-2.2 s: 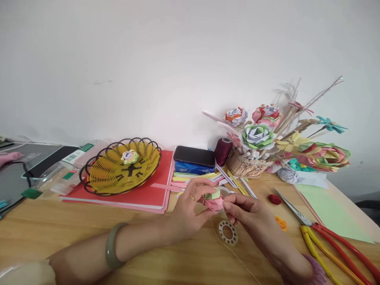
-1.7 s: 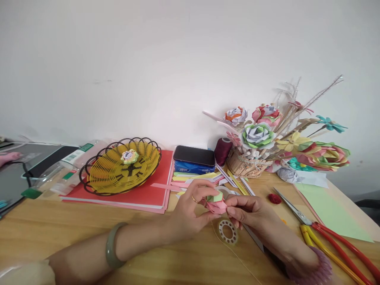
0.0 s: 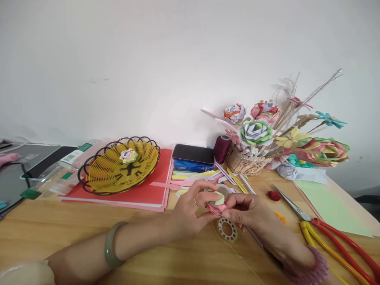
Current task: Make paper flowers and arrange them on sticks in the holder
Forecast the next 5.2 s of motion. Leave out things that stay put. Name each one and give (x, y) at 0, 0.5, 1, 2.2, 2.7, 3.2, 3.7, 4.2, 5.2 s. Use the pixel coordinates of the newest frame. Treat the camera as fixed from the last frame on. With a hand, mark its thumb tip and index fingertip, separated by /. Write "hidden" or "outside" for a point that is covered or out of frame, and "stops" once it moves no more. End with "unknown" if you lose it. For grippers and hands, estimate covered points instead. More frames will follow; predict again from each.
pink multicolored paper rose: (217, 204) (217, 205) (215, 198) (221, 199) (214, 191) (211, 201) (206, 188) (214, 194) (215, 194)
left hand: (220, 215)/(223, 200) (220, 217)/(222, 201) (221, 215)/(213, 187) (207, 183)/(219, 186) (216, 204)/(215, 180) (213, 192)/(217, 189) (209, 190)/(211, 177) (217, 206)/(220, 179) (216, 206)/(218, 182)
right hand: (219, 210)/(225, 214) (220, 211)/(225, 214) (239, 181)/(239, 201) (232, 208)/(224, 176) (228, 200)/(229, 191) (224, 204)/(218, 206) (221, 196)/(221, 209) (224, 198)/(227, 205) (222, 199)/(228, 204)

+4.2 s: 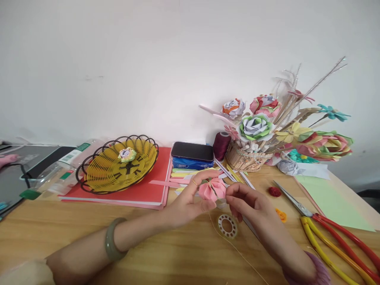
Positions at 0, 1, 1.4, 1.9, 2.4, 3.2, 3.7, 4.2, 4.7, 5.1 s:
left hand: (215, 203)/(219, 176) (215, 203)/(216, 179) (214, 201)/(217, 180) (214, 203)/(216, 181) (213, 201)/(215, 180) (209, 197)/(211, 178) (211, 199)/(213, 178) (218, 206)/(215, 182) (217, 208)/(214, 180) (212, 195)/(208, 180)
right hand: (223, 194)/(226, 202) (221, 196)/(227, 201) (220, 196)/(220, 193) (219, 201)/(223, 200) (220, 199)/(217, 199) (224, 195)/(219, 198) (221, 196)/(218, 194) (220, 197)/(219, 200) (218, 191)/(219, 199) (216, 195)/(213, 197)

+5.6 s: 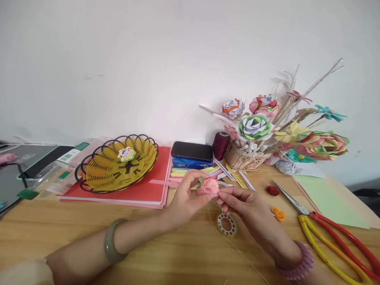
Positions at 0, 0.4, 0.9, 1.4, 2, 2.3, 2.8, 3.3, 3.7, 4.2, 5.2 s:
right hand: (217, 193)/(214, 195) (217, 193)/(215, 197) (219, 195)/(216, 200) (221, 194)/(216, 197) (221, 189)/(218, 196) (220, 191)/(218, 197) (220, 190)/(217, 201) stops

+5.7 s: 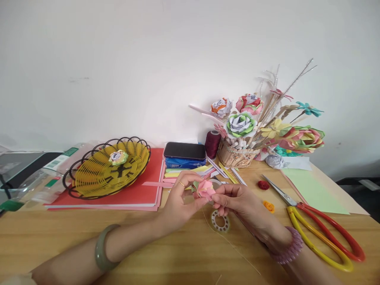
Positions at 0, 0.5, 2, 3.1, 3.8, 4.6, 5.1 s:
left hand: (206, 199)/(203, 183) (207, 197)/(202, 182) (210, 202)/(205, 186) (201, 185)/(199, 172) (207, 198)/(199, 176) (198, 182)/(206, 177) (201, 181)/(211, 181)
right hand: (210, 197)/(213, 201) (211, 195)/(211, 200) (209, 204)/(214, 202) (210, 194)/(213, 184) (212, 199)/(211, 177) (214, 196)/(217, 192) (213, 195)/(212, 187)

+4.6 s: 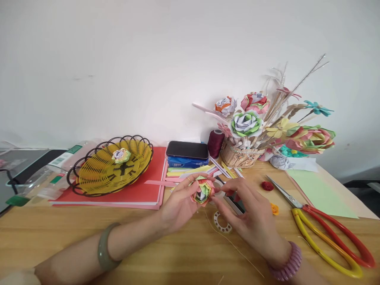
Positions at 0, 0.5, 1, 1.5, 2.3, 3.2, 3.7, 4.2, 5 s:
pink multicolored paper rose: (203, 191) (208, 195) (208, 199) (206, 192) (208, 197) (205, 191) (206, 194) stops
left hand: (201, 181)/(210, 177) (204, 181)/(214, 181) (209, 189)/(217, 184) (208, 199)/(213, 183) (211, 210)/(220, 192) (207, 202)/(220, 193) (209, 204)/(221, 198) (205, 200)/(219, 194) (209, 204)/(221, 198)
right hand: (217, 197)/(220, 192) (217, 195)/(215, 188) (219, 195)/(210, 195) (218, 187)/(219, 200) (215, 198)/(221, 204) (215, 194)/(211, 197) (214, 197)/(213, 203) (214, 191)/(206, 196) (213, 196)/(211, 199)

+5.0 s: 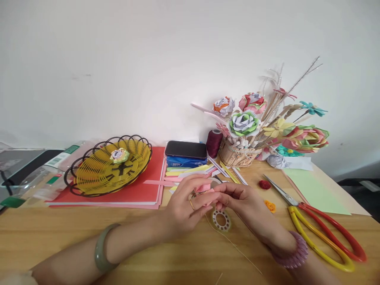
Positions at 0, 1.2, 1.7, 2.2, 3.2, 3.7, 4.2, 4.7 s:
pink multicolored paper rose: (203, 193) (206, 195) (206, 195) (207, 195) (209, 198) stops
left hand: (208, 203)/(220, 196) (205, 207)/(220, 195) (206, 207)/(221, 195) (207, 206)/(220, 194) (208, 210)/(220, 197) (208, 211)/(219, 197) (210, 211)/(222, 197) (212, 214)/(222, 196)
right hand: (212, 194)/(210, 198) (216, 201)/(212, 203) (215, 201)/(218, 205) (218, 200)/(213, 202) (218, 202)/(212, 204) (218, 203)/(214, 205) stops

